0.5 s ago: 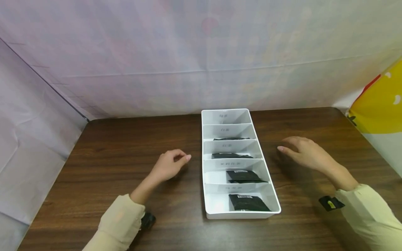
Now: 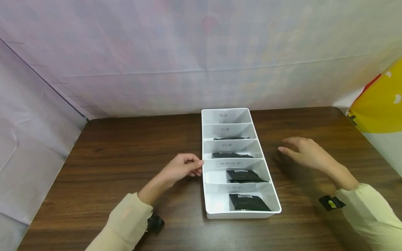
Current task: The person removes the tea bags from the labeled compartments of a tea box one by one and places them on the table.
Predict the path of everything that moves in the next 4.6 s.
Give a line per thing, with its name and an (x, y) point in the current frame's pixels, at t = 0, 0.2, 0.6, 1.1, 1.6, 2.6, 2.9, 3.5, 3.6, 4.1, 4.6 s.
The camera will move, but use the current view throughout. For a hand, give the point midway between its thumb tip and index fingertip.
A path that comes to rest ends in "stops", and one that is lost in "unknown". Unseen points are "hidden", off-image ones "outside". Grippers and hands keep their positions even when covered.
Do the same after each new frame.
orange and black tea bag: (249, 202) (249, 202) (249, 202) (249, 202) (249, 202) (248, 202) (248, 203) (249, 207) (252, 209) (257, 197) (263, 175)
right hand: (285, 144) (284, 144) (280, 144) (275, 156) (271, 183) (265, 209) (266, 211) (269, 209) (269, 207) (273, 188) (283, 163)

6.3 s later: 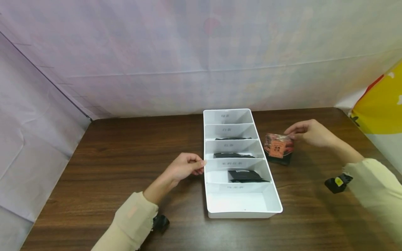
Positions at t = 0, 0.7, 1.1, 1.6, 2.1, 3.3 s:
orange and black tea bag: (279, 149) (273, 148) (272, 150) (271, 150) (270, 141) (268, 127)
right hand: (292, 135) (286, 135) (286, 138) (278, 154) (278, 147) (276, 131)

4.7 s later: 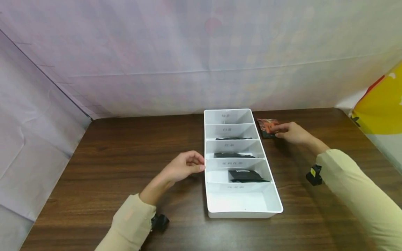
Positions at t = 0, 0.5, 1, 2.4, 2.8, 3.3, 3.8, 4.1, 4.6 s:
green and black tea bag: (250, 181) (250, 181) (250, 181) (250, 181) (250, 181) (249, 179) (250, 180) (251, 179) (257, 170)
right hand: (277, 132) (277, 132) (277, 132) (268, 153) (266, 172) (266, 181) (269, 180) (269, 179) (278, 159)

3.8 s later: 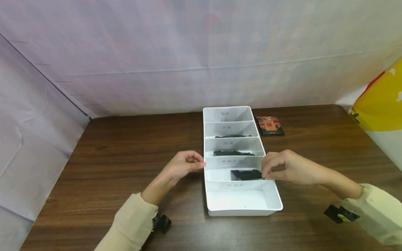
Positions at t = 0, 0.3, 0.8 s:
green and black tea bag: (250, 178) (251, 178) (256, 168)
right hand: (268, 178) (269, 177) (278, 157)

